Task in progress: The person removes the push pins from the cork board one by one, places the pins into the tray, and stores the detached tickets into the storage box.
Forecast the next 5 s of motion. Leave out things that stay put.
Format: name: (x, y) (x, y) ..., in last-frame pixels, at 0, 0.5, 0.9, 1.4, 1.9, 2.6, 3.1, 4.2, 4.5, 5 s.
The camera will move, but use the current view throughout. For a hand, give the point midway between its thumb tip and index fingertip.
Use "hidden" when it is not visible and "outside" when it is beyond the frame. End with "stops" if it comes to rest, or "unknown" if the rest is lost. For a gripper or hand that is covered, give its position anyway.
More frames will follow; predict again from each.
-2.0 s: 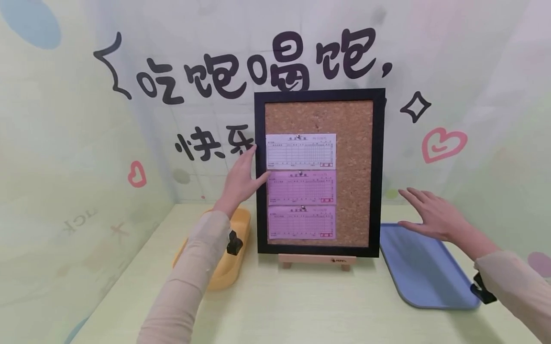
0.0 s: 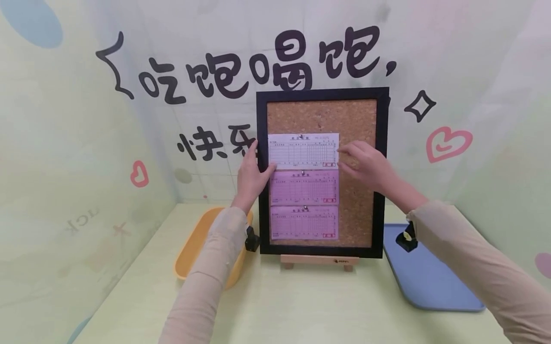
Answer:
right hand: (331, 158) (312, 147) (303, 141) (296, 135) (295, 135) (296, 136) (295, 136) (295, 137) (295, 137) (301, 143)

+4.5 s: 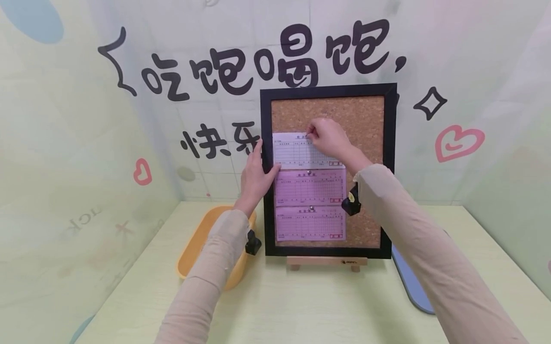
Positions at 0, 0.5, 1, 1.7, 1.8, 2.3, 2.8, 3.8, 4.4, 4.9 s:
white paper ticket: (308, 151) (308, 151) (308, 151) (308, 151) (308, 151) (310, 150) (310, 149) (308, 149) (289, 138) (277, 161)
small metal push pin: (308, 135) (314, 140) (317, 149) (318, 148) (318, 148) (317, 148) (317, 148) (322, 151) (343, 177) (380, 201)
left hand: (262, 151) (262, 151) (258, 135) (273, 135) (273, 136) (275, 139) (273, 136) (266, 138) (245, 144) (233, 168)
right hand: (301, 135) (307, 141) (311, 150) (311, 149) (310, 149) (311, 149) (310, 149) (316, 154) (337, 179) (373, 202)

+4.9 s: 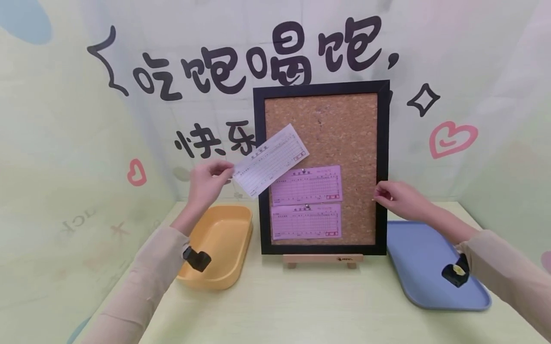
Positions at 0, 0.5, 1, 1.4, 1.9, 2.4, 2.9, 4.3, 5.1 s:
white paper ticket: (270, 161) (242, 176) (222, 198) (214, 212) (217, 230) (223, 243) (226, 251) (231, 255) (231, 255)
small metal push pin: (374, 199) (393, 214) (406, 231) (413, 244) (412, 255) (413, 261) (414, 269) stops
left hand: (227, 168) (198, 186) (183, 210) (176, 225) (181, 243) (192, 248) (201, 256) (223, 230) (256, 189)
right hand: (367, 200) (385, 215) (397, 230) (405, 243) (404, 254) (406, 261) (406, 268) (402, 243) (373, 218)

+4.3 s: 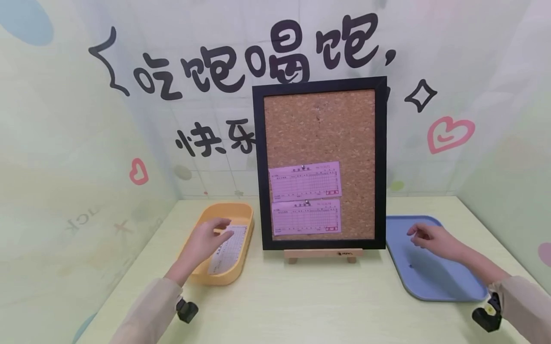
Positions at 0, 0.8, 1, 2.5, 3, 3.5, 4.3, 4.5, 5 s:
left hand: (225, 227) (256, 186) (257, 183) (263, 180) stops
right hand: (401, 237) (372, 213) (366, 210) (308, 176) (300, 169) (298, 168) stops

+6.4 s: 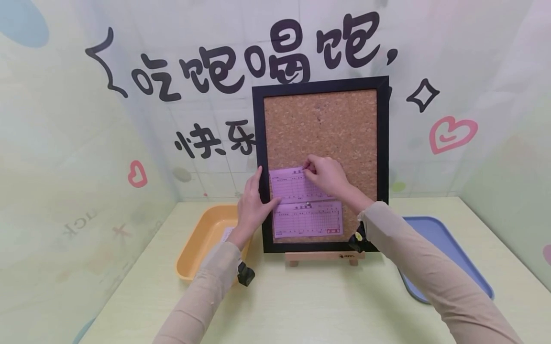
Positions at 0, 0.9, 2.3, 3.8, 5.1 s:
small metal push pin: (304, 170) (306, 171) (320, 179) stops
right hand: (297, 170) (299, 170) (313, 179) stops

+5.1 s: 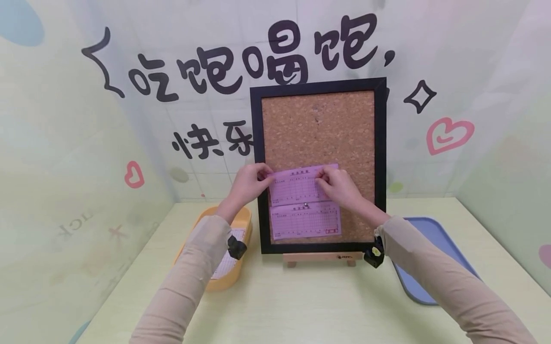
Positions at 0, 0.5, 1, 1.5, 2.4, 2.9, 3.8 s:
pink paper ticket: (303, 185) (303, 185) (302, 186) (292, 188) (250, 200) (227, 207) (220, 244)
small metal push pin: (316, 179) (316, 178) (317, 180) (325, 187) (373, 205) (395, 220) (407, 254)
left hand: (266, 176) (266, 177) (263, 177) (251, 183) (206, 198) (184, 214) (187, 248)
right hand: (309, 180) (308, 180) (310, 183) (317, 190) (365, 206) (386, 221) (399, 254)

